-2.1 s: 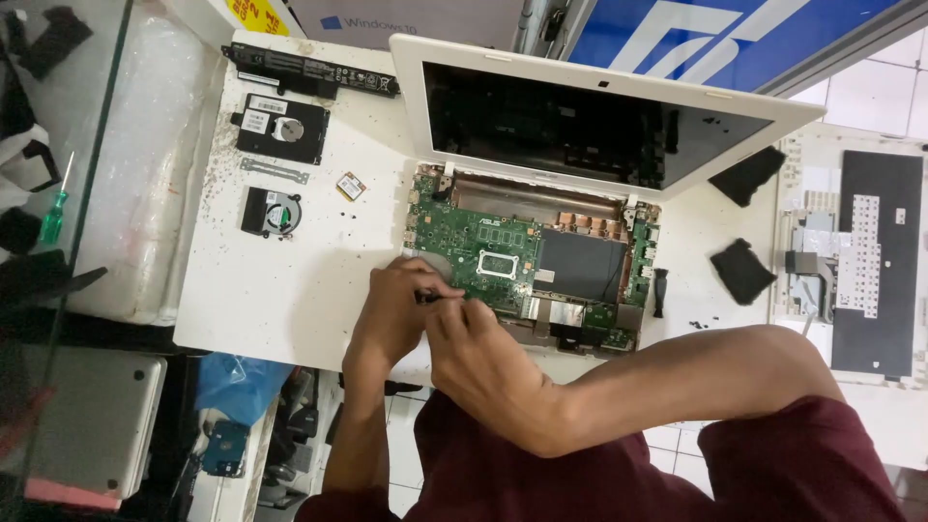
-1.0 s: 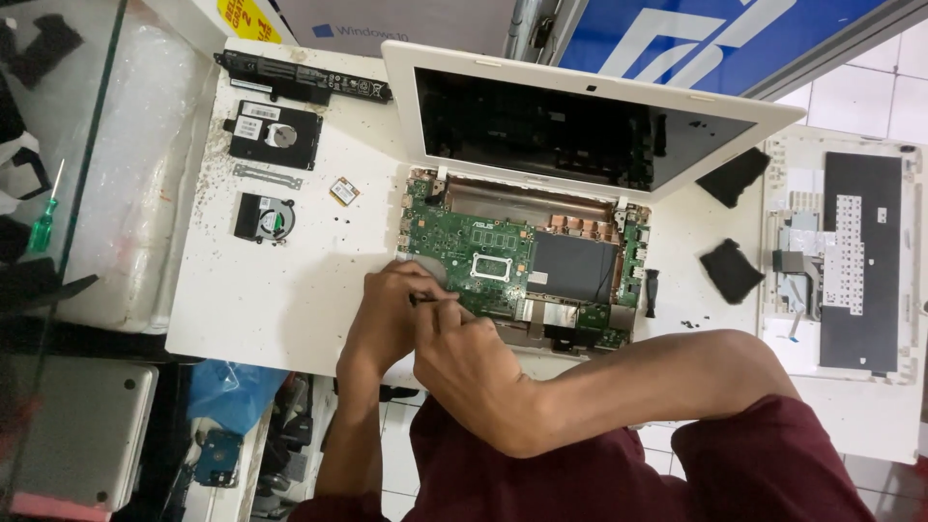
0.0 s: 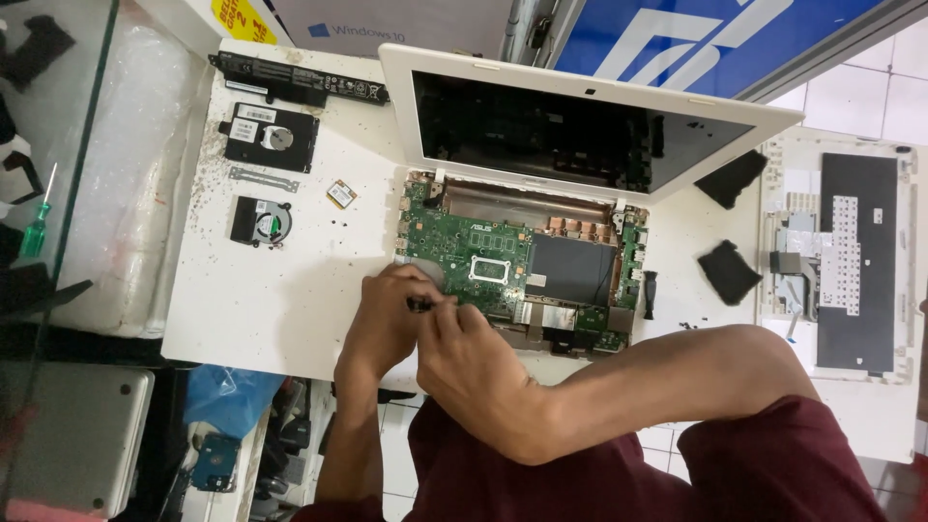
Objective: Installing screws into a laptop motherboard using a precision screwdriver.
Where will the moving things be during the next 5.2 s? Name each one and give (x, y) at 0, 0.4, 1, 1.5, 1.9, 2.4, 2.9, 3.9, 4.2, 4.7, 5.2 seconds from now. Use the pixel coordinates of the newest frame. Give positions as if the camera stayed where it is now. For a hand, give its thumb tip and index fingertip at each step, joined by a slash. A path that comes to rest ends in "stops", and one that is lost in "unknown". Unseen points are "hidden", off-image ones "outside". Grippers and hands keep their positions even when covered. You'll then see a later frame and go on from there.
left hand: (449, 302)/(452, 309) (443, 309)/(448, 310) (438, 306)/(455, 304) (445, 314)/(455, 316) (450, 319)/(456, 310) (438, 315)/(456, 308) (424, 311)/(439, 312) (395, 309)/(395, 297) (411, 311)/(423, 297) (426, 327)/(431, 312) (422, 318)/(432, 317)
right hand: (450, 347)/(446, 329) (459, 337)/(479, 363) (459, 343)/(470, 367) (447, 346)/(442, 319) (462, 346)/(476, 372) (452, 339)/(462, 355) (443, 338)/(447, 339) (463, 344)/(469, 350) (454, 346)/(441, 325) (466, 329)/(471, 347) (461, 337)/(461, 333)

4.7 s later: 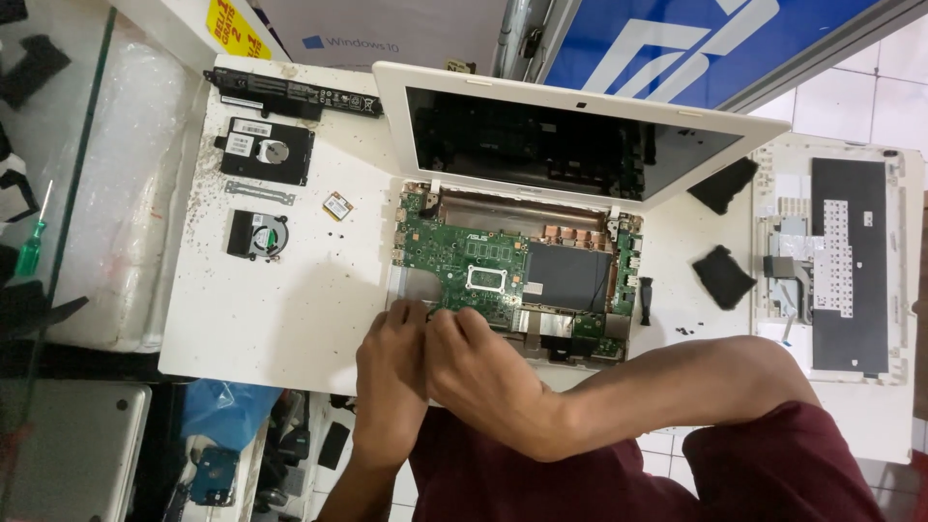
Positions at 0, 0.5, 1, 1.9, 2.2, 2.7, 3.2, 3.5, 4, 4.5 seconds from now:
right hand: (462, 341)/(467, 358) (458, 349)/(457, 344) (465, 339)/(456, 336) (452, 350)/(447, 349) (458, 340)/(458, 342) (469, 342)/(474, 362) (460, 348)/(457, 344) (457, 346)/(460, 345) (459, 349)/(461, 342) (466, 347)/(477, 366)

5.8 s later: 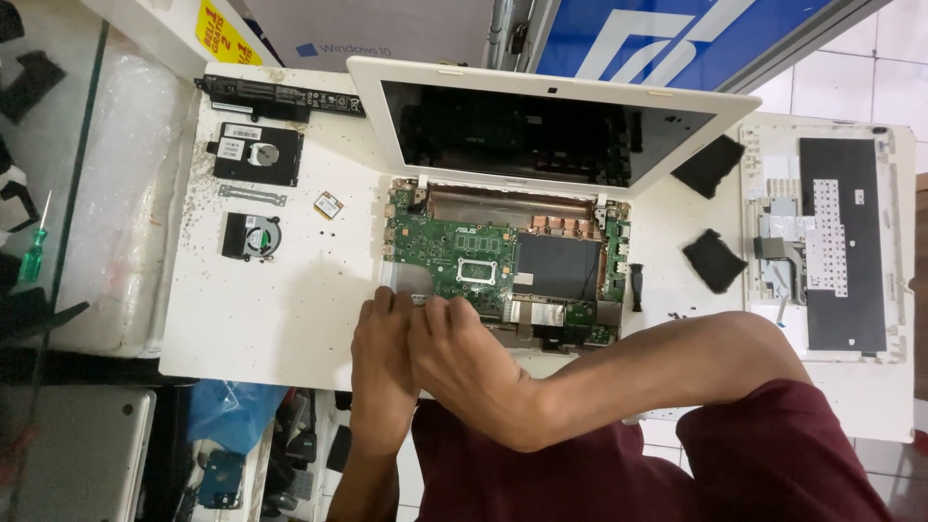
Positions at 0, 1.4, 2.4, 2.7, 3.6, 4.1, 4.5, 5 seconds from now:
orange and black precision screwdriver: hidden (652, 272) (895, 218) (756, 176) (714, 288) (856, 309) (814, 317) (798, 329)
small black speaker module: hidden (427, 324) (411, 339) stops
open white laptop with exposed motherboard: (515, 219) (515, 219) (515, 219) (520, 217) (555, 222) (567, 216) stops
left hand: (419, 318)/(419, 318) (438, 334)/(437, 308) (399, 162)/(386, 177) (393, 134)/(375, 95) (435, 145)/(453, 144) (491, 148)/(493, 132) (689, 282)/(704, 283) (676, 285)/(694, 292)
right hand: (444, 332)/(454, 352) (656, 282)/(645, 274) (854, 224)/(808, 222) (736, 169)/(703, 166) (701, 265)/(709, 264) (846, 318)/(819, 289) (802, 323)/(833, 323) (781, 329)/(792, 325)

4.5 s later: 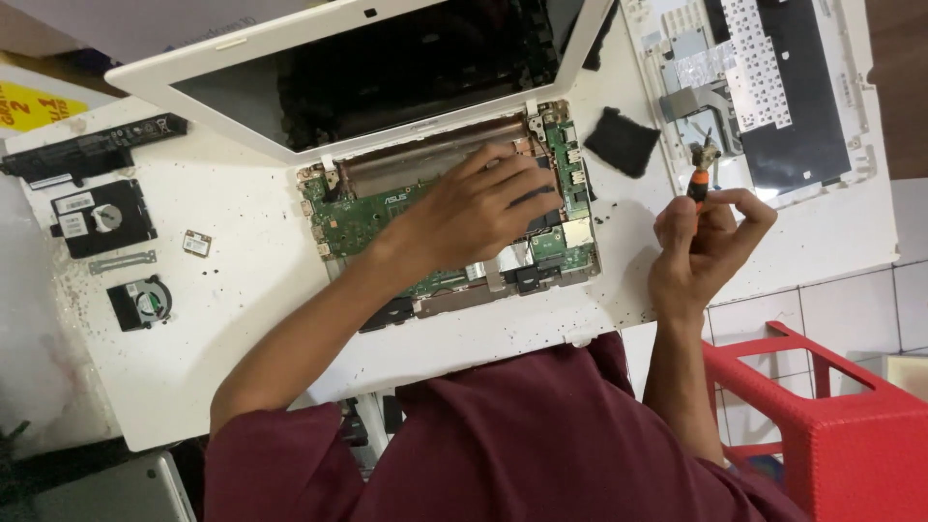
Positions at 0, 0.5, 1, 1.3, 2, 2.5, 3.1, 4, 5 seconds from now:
orange and black precision screwdriver: (697, 188) (684, 209) (718, 213) (701, 212) (700, 205) (694, 209) (722, 217) (750, 230) (709, 230)
left hand: (539, 205)/(551, 202) (543, 204)/(562, 207) (543, 202)/(568, 207) (542, 198)/(567, 206) (558, 190)/(583, 198) (559, 194)/(582, 201) (615, 214)/(612, 193) (650, 209)/(631, 205) (596, 216)/(600, 198)
right hand: (687, 200)/(718, 190) (663, 217)/(680, 205) (724, 214)/(700, 200) (716, 215)/(686, 206) (714, 204)/(673, 203) (704, 211)/(669, 207) (750, 222)/(708, 211) (786, 239)/(741, 223) (730, 232)/(686, 231)

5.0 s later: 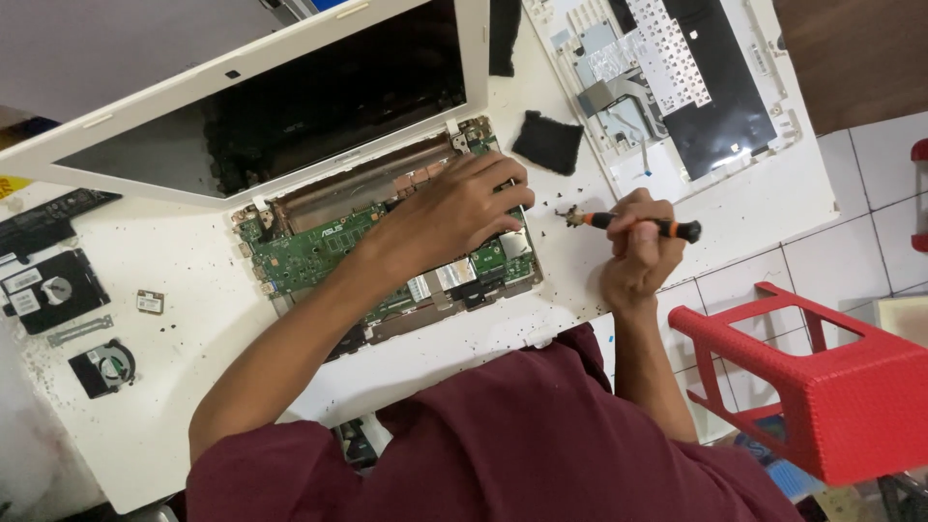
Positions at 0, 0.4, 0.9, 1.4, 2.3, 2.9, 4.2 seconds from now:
orange and black precision screwdriver: (631, 223) (646, 220) (621, 226) (614, 228) (599, 224) (480, 243) (435, 254)
left hand: (519, 224)/(520, 206) (471, 318)/(474, 237) (470, 316)/(462, 257) (449, 262)/(454, 257) (453, 221)/(444, 218) (389, 263)/(394, 243) (353, 268)/(348, 262)
right hand: (649, 223)/(612, 226) (675, 220)/(635, 221) (645, 223)/(618, 227) (632, 225)/(608, 232) (630, 226)/(587, 220) (502, 234)/(467, 234) (457, 250)/(427, 248)

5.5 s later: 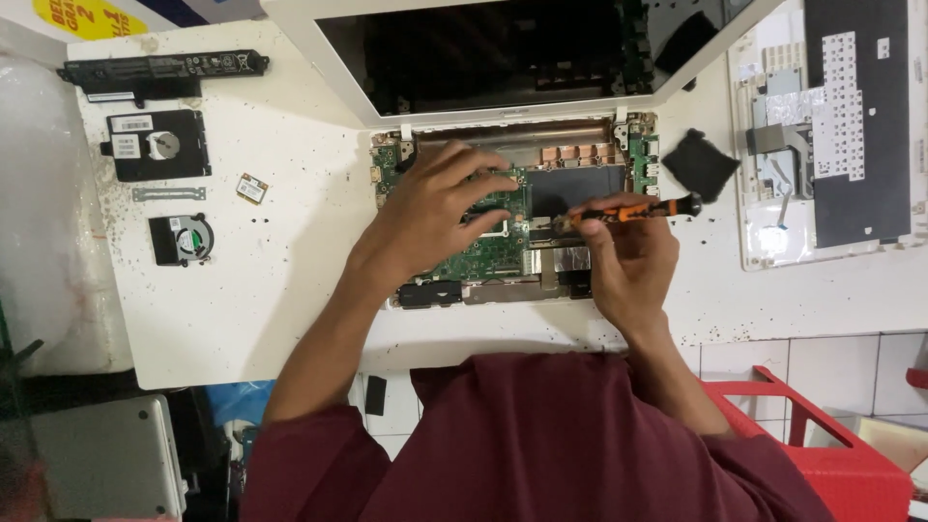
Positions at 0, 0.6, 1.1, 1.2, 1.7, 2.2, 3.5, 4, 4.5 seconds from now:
orange and black precision screwdriver: (631, 213) (587, 216) (562, 207) (587, 193) (690, 191) (521, 221) (474, 251) (478, 261) (471, 268)
left hand: (509, 214)/(514, 189) (493, 220)/(488, 204) (474, 234)/(469, 204) (471, 232)/(468, 205) (479, 223)/(474, 202) (458, 232)/(464, 200) (477, 290)/(491, 250) (476, 284)/(487, 262) (473, 303)/(490, 271)
right hand: (588, 217)/(595, 206) (549, 225)/(561, 214) (523, 219)/(536, 208) (541, 203)/(557, 193) (685, 188)/(673, 182) (486, 235)/(494, 223) (461, 249)/(477, 249) (470, 258)/(487, 262) (459, 266)/(469, 261)

